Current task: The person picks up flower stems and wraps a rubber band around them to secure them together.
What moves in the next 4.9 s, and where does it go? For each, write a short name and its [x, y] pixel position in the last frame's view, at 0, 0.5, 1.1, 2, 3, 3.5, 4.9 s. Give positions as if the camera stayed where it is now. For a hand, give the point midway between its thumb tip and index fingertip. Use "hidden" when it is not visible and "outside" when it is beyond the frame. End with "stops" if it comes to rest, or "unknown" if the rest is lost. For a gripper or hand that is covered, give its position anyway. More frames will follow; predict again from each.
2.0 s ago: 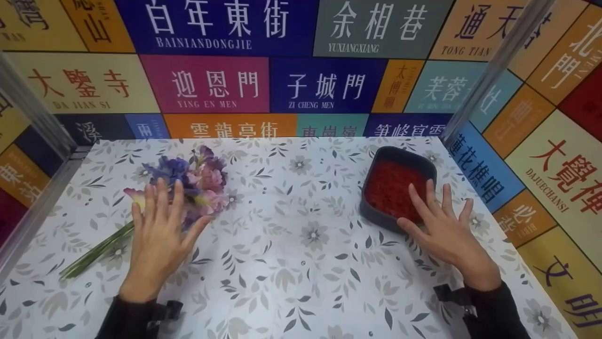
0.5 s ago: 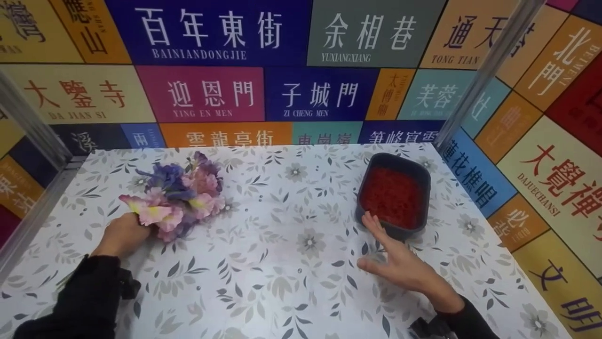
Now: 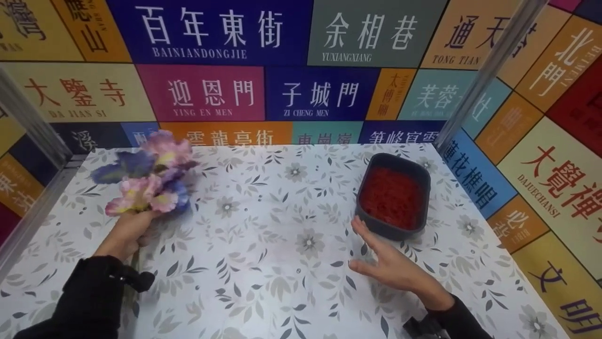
bunch of pink, purple and blue artificial flowers: [146, 190] [119, 189] [181, 203] [204, 206] [197, 204] stops
left hand: [168, 209] [168, 194] [227, 198] [256, 208] [246, 205] stops
right hand: [358, 236] [342, 229] [294, 231] [307, 250] [303, 254] [297, 252] [382, 203]

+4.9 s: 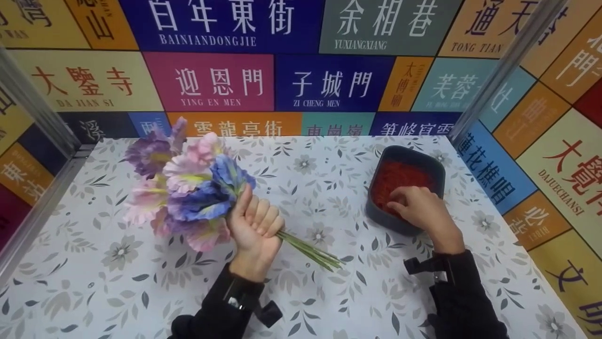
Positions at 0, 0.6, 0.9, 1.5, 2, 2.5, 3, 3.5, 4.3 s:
red rubber band: hidden hidden hidden hidden hidden [356, 227] [348, 250] [338, 256] [329, 262]
right hand: [395, 197] [391, 204] [394, 201] [400, 191] [387, 191] [369, 219] [359, 238] [345, 245] [331, 247]

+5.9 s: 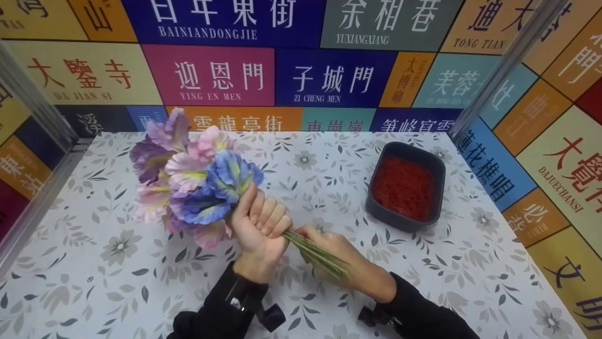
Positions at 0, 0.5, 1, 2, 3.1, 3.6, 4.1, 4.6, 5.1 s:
bunch of pink, purple and blue artificial flowers: [212, 193] [191, 189] [190, 189] [202, 192] [216, 190] [210, 191] [199, 188] [190, 189] [187, 189]
red rubber band: [306, 241] [290, 245] [287, 254] [313, 240] [310, 252] [308, 250] [297, 247] [292, 245] [291, 247]
left hand: [259, 196] [240, 192] [238, 192] [256, 196] [261, 197] [255, 195] [244, 192] [237, 191] [235, 191]
right hand: [306, 239] [290, 263] [291, 276] [329, 228] [312, 239] [305, 246] [291, 257] [293, 260] [296, 267]

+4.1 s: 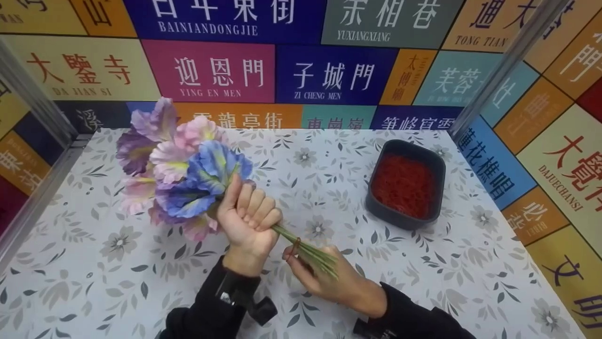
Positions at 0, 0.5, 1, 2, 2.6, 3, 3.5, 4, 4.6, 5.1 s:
bunch of pink, purple and blue artificial flowers: [199, 185] [190, 185] [187, 185] [173, 191] [173, 191] [174, 192] stops
red rubber band: [296, 244] [292, 242] [291, 244] [292, 231] [294, 225] [299, 219] [299, 218] [298, 217] [298, 219] [299, 222]
left hand: [244, 189] [237, 187] [235, 188] [226, 189] [228, 189] stops
right hand: [291, 254] [293, 257] [296, 264] [307, 246] [318, 236] [333, 225] [343, 218] [342, 216] [341, 215] [340, 225]

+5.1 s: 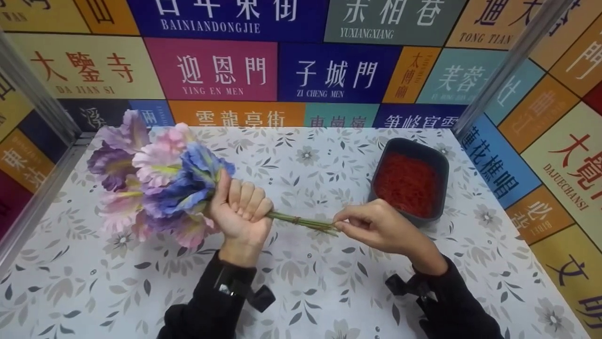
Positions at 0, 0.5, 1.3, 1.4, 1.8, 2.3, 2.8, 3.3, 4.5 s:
bunch of pink, purple and blue artificial flowers: [180, 189] [187, 189] [213, 189] [215, 190] [208, 191] [200, 192] [208, 191] [207, 190] [212, 189]
red rubber band: [301, 220] [303, 224] [313, 236] [313, 238] [314, 243] [308, 231] [312, 236] hidden hidden
left hand: [234, 184] [239, 184] [258, 190] [259, 191] unknown
right hand: [342, 223] [341, 224] [328, 232] [325, 232] [322, 236] [334, 204] [308, 227] [307, 228] [311, 241]

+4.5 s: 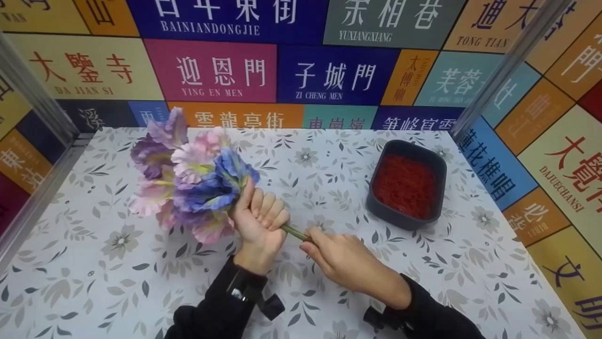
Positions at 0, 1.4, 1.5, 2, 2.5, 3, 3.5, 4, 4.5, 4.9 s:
bunch of pink, purple and blue artificial flowers: [212, 190] [253, 163] [254, 163] [268, 149] [312, 161] [313, 185] [308, 187] [304, 186] stops
left hand: [257, 192] [291, 175] [291, 174] [297, 172] [316, 190] [318, 205] [313, 208] [308, 206] stops
right hand: [310, 242] [324, 226] [324, 226] [315, 231] [307, 249] [311, 258] stops

